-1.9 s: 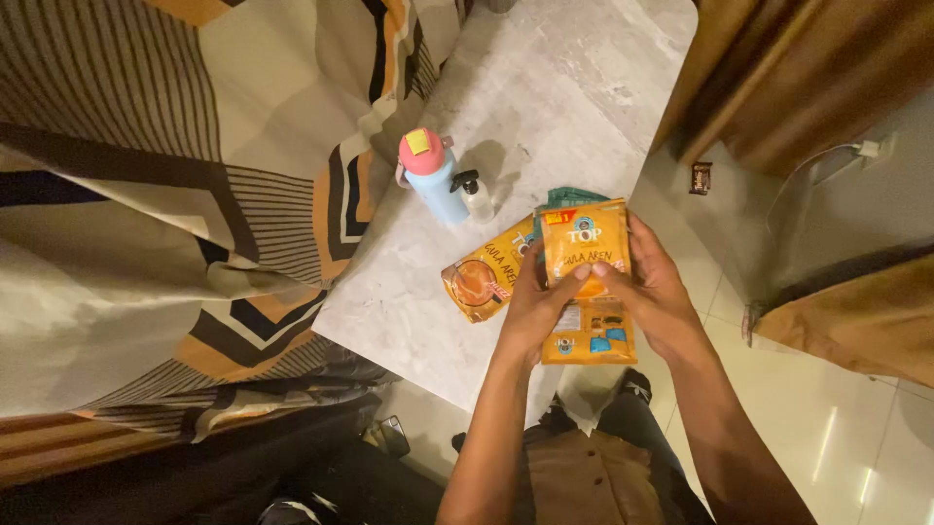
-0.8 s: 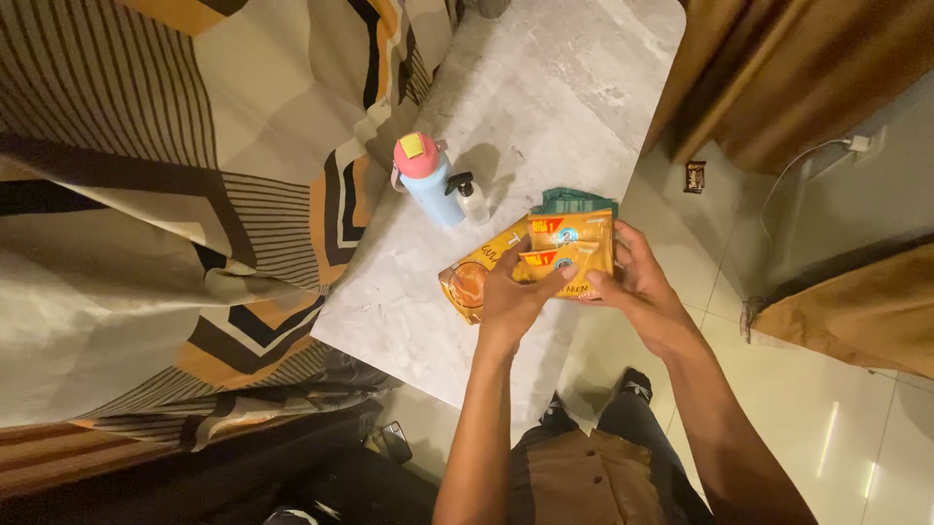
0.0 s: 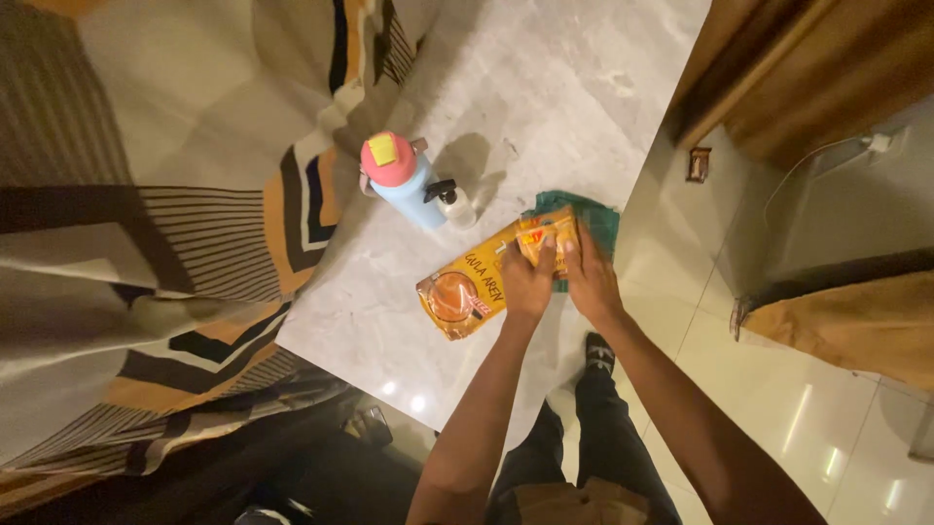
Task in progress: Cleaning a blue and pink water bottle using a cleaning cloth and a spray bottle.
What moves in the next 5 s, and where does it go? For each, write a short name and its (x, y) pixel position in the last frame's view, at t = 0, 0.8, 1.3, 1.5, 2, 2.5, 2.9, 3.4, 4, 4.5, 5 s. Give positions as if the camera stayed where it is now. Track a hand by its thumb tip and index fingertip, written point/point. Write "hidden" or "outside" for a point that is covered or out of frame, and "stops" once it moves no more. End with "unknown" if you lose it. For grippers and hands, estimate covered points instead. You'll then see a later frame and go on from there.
strip of small orange coffee sachets: (549, 241) (554, 206) (553, 179) (554, 173) (545, 147) (541, 126) (536, 107) (523, 81) (503, 53) (490, 23) outside
green plaid cloth: (587, 226) (583, 187) (588, 163) (588, 159) (582, 134) (574, 117) (573, 102) (561, 78) (542, 52) (527, 30) (529, 40)
left hand: (551, 239)/(533, 236) (558, 215)/(521, 193) (559, 202)/(514, 183) (562, 197)/(518, 177) (555, 179)/(517, 157) (550, 158)/(512, 139) (543, 132)/(513, 110) (534, 99)/(494, 87) (516, 77)/(475, 72) (501, 46)/(461, 45) (485, 20)/(450, 18)
right hand: (570, 243)/(579, 219) (567, 222)/(584, 195) (567, 194)/(581, 165) (569, 185)/(583, 158) (561, 162)/(573, 140) (557, 139)/(567, 119) (551, 130)/(563, 98) (543, 103)/(546, 76) (524, 74)/(524, 46) (509, 44)/(508, 20) (491, 9)/outside

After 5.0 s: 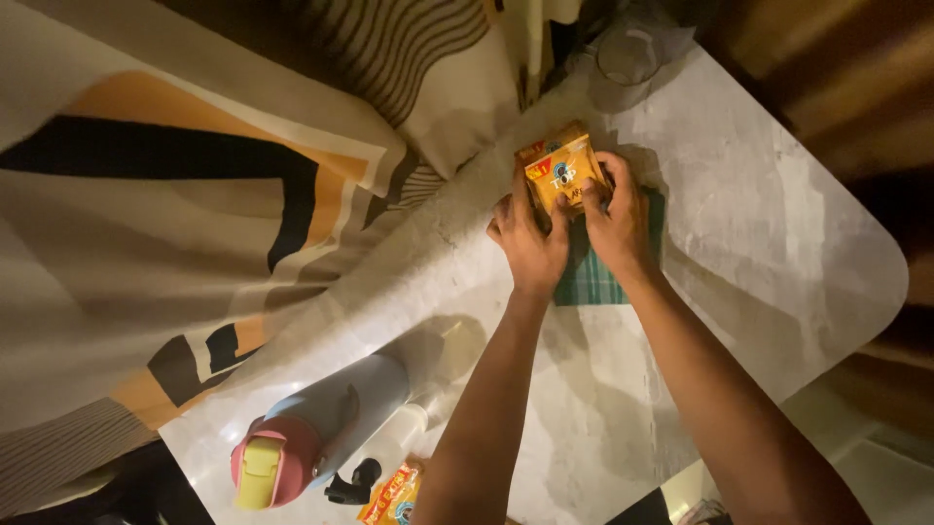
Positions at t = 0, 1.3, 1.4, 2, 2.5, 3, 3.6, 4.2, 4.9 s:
strip of small orange coffee sachets: (563, 174) (574, 136) (579, 130) stops
green plaid cloth: (598, 267) (598, 267) (598, 267) (629, 250) (616, 277) (597, 307) (582, 388) outside outside
left hand: (563, 197)/(519, 163) (572, 156)/(545, 158) (579, 153)/(552, 151) (605, 233)/(594, 194) (606, 264)/(599, 222) (594, 287)/(580, 245) (587, 324)/(581, 277) (569, 400)/(563, 351) (544, 456)/(554, 412)
right hand: (585, 179)/(595, 156) (596, 175)/(604, 144) (601, 181)/(605, 153) (607, 234)/(621, 193) (609, 259)/(634, 221) (596, 284)/(614, 242) (590, 319)/(615, 278) (571, 396)/(598, 359) (548, 451)/(571, 419)

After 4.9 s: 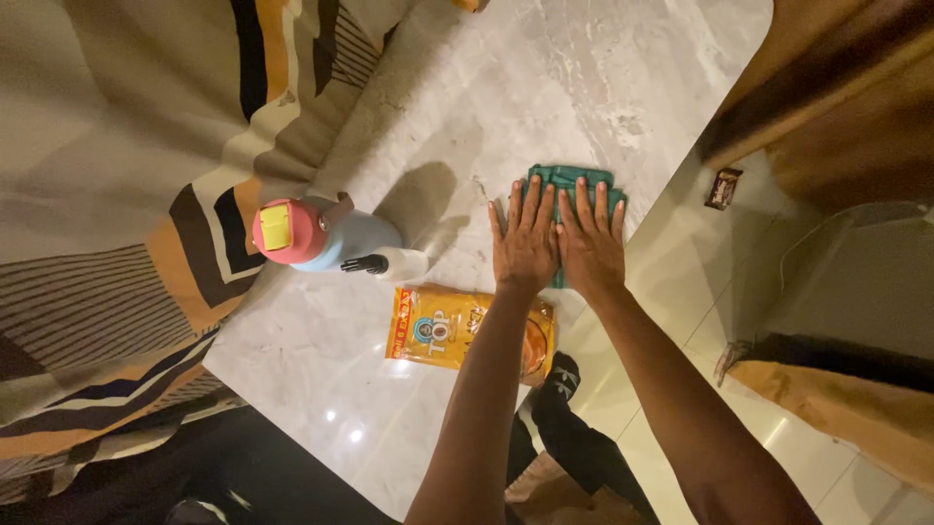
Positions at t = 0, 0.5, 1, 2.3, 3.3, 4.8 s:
large orange coffee pack: (464, 331) (464, 331) (463, 319) (533, 255) (547, 202) (572, 117)
green plaid cloth: (566, 219) (515, 289) (482, 346) (482, 346) (619, 224) (637, 18)
left hand: (555, 227)/(547, 186) (539, 287)/(521, 221) (494, 293)/(496, 258) (492, 238)/(425, 203) (524, 203)/(530, 201) (551, 118)/(547, 129)
right hand: (557, 227)/(563, 189) (557, 252)/(545, 221) (511, 301)/(519, 276) (604, 245)/(610, 227) (545, 266)/(551, 230) (548, 181)/(560, 150)

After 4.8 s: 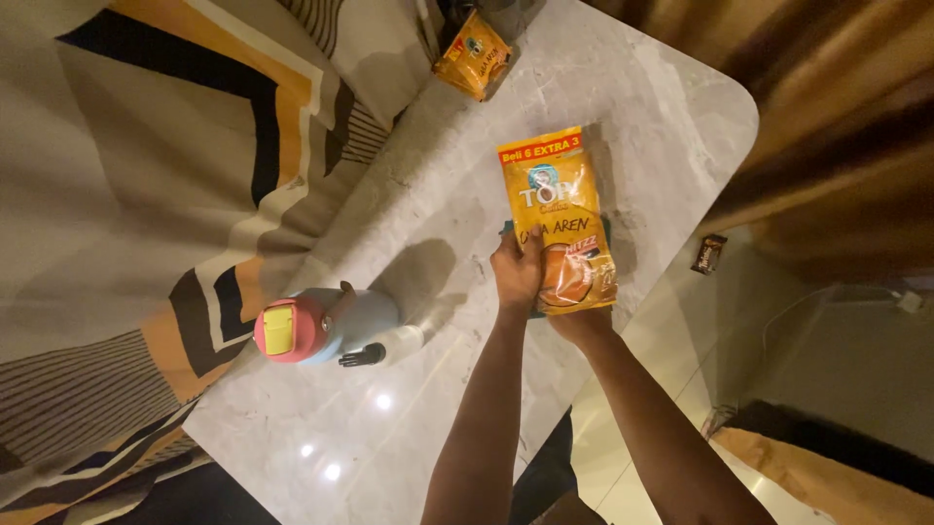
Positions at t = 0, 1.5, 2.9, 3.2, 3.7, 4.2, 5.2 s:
large orange coffee pack: (556, 223) (554, 136) (539, 74) (531, 73) (531, 79) (522, 83) (522, 83)
green plaid cloth: (601, 233) (574, 94) (572, 63) (571, 71) (567, 78) (564, 80) (568, 132)
left hand: (536, 226)/(533, 230) (533, 133)/(530, 145) (578, 121)/(559, 94) (551, 122)/(544, 95) (544, 135)/(548, 103) (555, 182)/(559, 138) (559, 200)/(542, 162)
right hand: (532, 286)/(545, 255) (529, 194)/(541, 164) (540, 196)/(551, 145) (541, 197)/(558, 151) (542, 201)/(561, 152) (551, 214)/(566, 155) (554, 238)/(569, 188)

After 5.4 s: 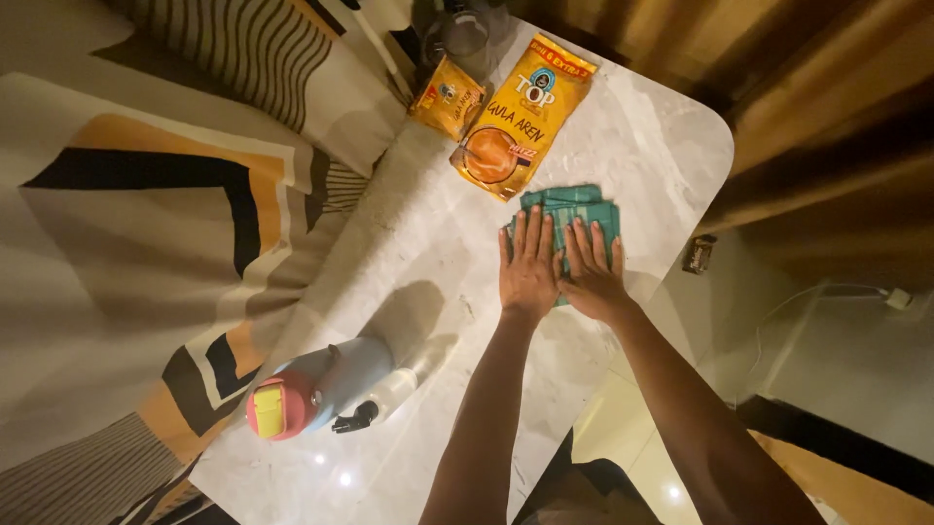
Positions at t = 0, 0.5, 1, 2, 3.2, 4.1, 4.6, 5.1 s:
green plaid cloth: (566, 236) (567, 255) (566, 281) (555, 337) (508, 373) (414, 464) outside outside
pink bottle lid with yellow flap: (280, 407) (280, 407) (280, 407) (280, 407) (280, 407) (280, 407) (282, 382) (281, 343)
left hand: (559, 253)/(546, 215) (559, 271)/(547, 231) (555, 296)/(547, 257) (545, 358)/(534, 319) (495, 391)/(489, 352) (374, 476)/(402, 425) outside/(242, 494) outside/(202, 474)
right hand: (559, 271)/(571, 228) (557, 278)/(574, 243) (554, 302)/(574, 266) (541, 362)/(560, 322) (492, 400)/(516, 361) (418, 482)/(425, 439) (298, 419)/(244, 365) (248, 375)/(259, 320)

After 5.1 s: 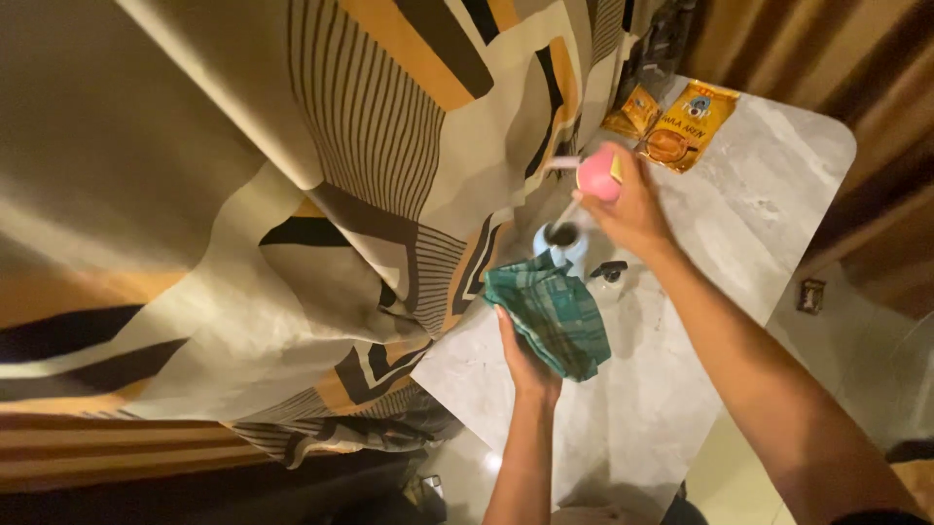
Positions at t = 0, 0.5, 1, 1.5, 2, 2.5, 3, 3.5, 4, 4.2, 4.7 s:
green plaid cloth: (552, 314) (523, 282) (527, 264) (529, 259) (526, 272) (514, 249) (523, 254) (530, 273) (551, 309) (553, 312) (485, 305)
blue water bottle: (560, 249) (560, 249) (560, 249) (560, 249) (560, 249) (560, 249) (567, 242) (569, 245) (568, 244) (570, 245) (587, 265)
pink bottle lid with yellow flap: (601, 175) (549, 208) (554, 214) (551, 213) (562, 214) (556, 212) (557, 209) (567, 219) (571, 220) (573, 221) (599, 234)
left hand: (495, 309)/(526, 282) (477, 281)/(503, 259) (493, 258)/(491, 243) (498, 248)/(495, 237) (502, 256)/(484, 250) (491, 234)/(490, 226) (519, 232)/(497, 214) (529, 251)/(509, 239) (552, 282)/(541, 270) (566, 285)/(540, 253) (591, 297)/(558, 220)
right hand: (577, 197)/(606, 145) (542, 232)/(542, 185) (552, 235)/(539, 190) (556, 241)/(550, 186) (563, 239)/(571, 189) (563, 238)/(564, 189) (549, 233)/(570, 188) (558, 242)/(577, 197) (543, 249)/(582, 196) (545, 250)/(582, 198) (557, 281)/(615, 205)

